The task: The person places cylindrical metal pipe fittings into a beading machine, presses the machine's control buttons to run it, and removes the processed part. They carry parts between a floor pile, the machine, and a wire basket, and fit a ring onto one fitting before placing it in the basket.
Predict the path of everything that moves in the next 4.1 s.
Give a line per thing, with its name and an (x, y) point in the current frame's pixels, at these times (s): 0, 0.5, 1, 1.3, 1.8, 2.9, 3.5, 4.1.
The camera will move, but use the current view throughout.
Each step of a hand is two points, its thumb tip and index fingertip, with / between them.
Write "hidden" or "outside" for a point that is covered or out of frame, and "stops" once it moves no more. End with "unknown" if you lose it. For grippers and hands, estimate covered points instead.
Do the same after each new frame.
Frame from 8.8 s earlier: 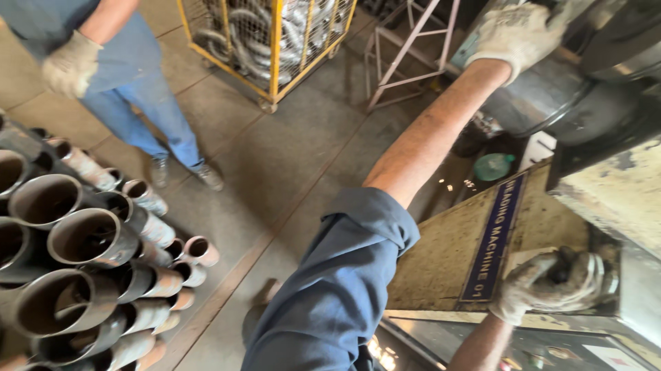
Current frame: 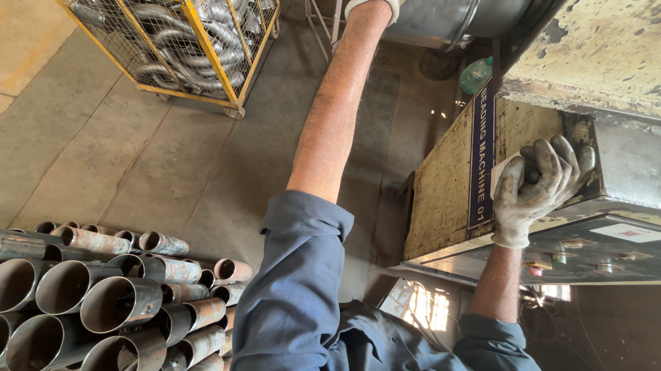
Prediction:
short wide steel cylinder with welded boss: hidden hidden (417, 26) (411, 13) (451, 5) (371, 233) (382, 258) (377, 249)
right hand: (520, 160)/(539, 145) (506, 156)/(549, 133) (497, 147)/(545, 132) (501, 149)/(545, 139) (529, 155)/(569, 141) (418, 209)/(449, 190) (435, 258)/(418, 251) (417, 271)/(413, 252)

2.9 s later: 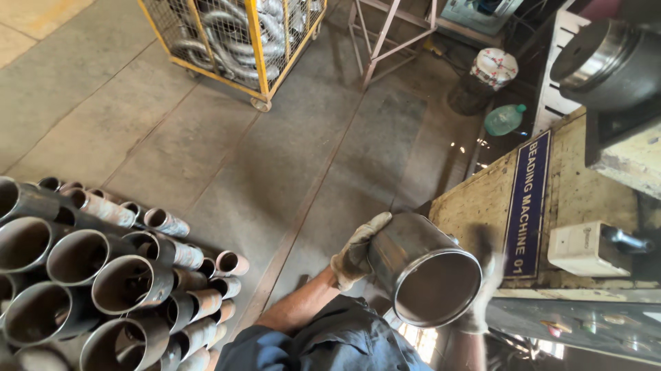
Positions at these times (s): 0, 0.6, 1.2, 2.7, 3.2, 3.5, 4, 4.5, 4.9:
short wide steel cylinder with welded boss: (421, 268) (424, 294) (422, 285) (549, 82) (571, 63) (558, 62) hidden hidden hidden
left hand: (382, 220)/(403, 221) (379, 243)/(394, 244) (382, 282)/(380, 270) (502, 96)/(505, 82) (490, 95)/(495, 75) (386, 192)/(377, 195) (339, 351)/(330, 357) (364, 343)/(352, 338) (370, 345)/(356, 338)
right hand: (479, 256)/(514, 244) (484, 307)/(466, 296) (461, 316)/(456, 295) (588, 242)/(622, 244) (623, 227)/(642, 224) (619, 239)/(621, 233) (592, 246)/(604, 232) (575, 242)/(601, 232) (576, 241)/(602, 235)

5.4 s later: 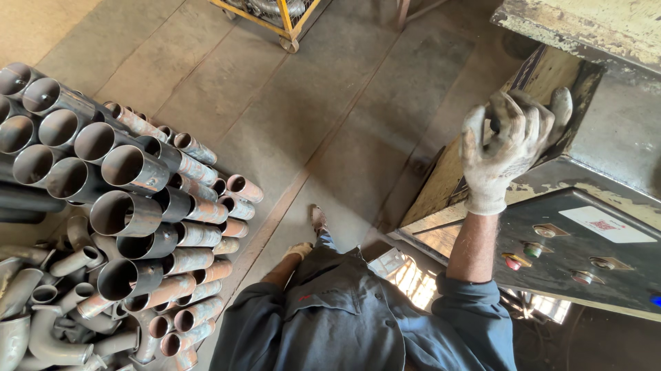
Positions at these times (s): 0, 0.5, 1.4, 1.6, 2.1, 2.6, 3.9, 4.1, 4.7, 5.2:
right hand: (481, 110)/(495, 100) (493, 104)/(496, 103) (487, 109)/(493, 99) (486, 106)/(493, 100) (485, 106)/(493, 99) (482, 106)/(494, 98) (484, 107)/(493, 95) (484, 105)/(492, 95) (480, 109)/(490, 95) (479, 109)/(490, 96)

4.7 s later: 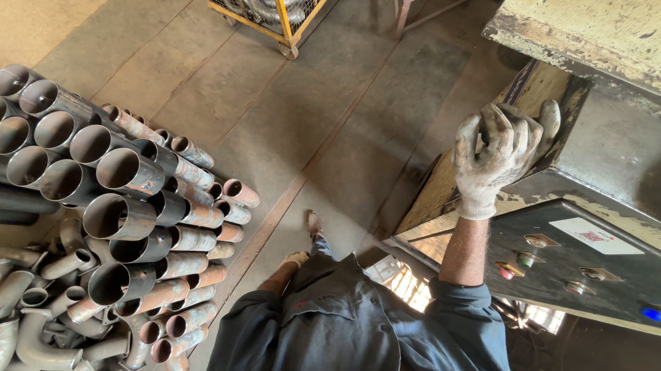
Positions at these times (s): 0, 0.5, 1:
left hand: (319, 258)/(312, 252) (317, 256)/(309, 250) (320, 243)/(308, 238)

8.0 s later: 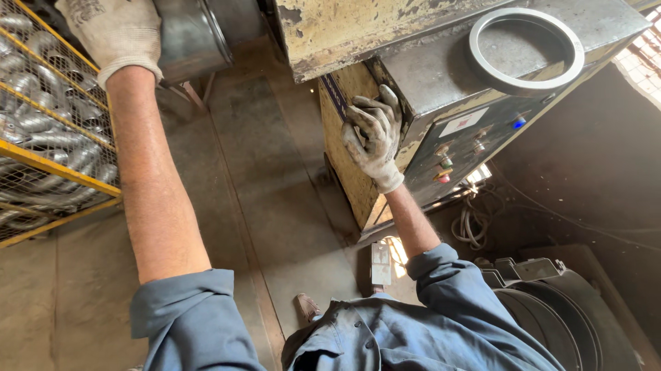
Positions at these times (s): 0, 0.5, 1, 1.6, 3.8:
short wide steel cylinder with welded boss: hidden hidden (183, 38) (167, 37) (192, 314)
right hand: (347, 124)/(350, 107) (347, 122)/(351, 105) (346, 125)/(348, 109) (339, 125)/(349, 104) (428, 148)/(453, 146)

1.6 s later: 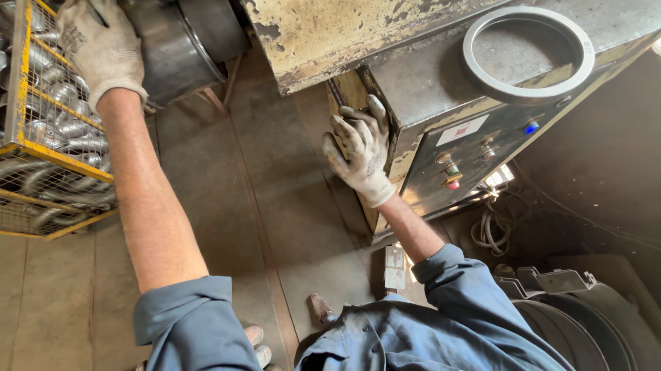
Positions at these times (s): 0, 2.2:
short wide steel cylinder with welded boss: (165, 54) (201, 313)
left hand: outside (186, 308)/(199, 317)
right hand: (327, 136)/(334, 116) (421, 159)/(449, 156)

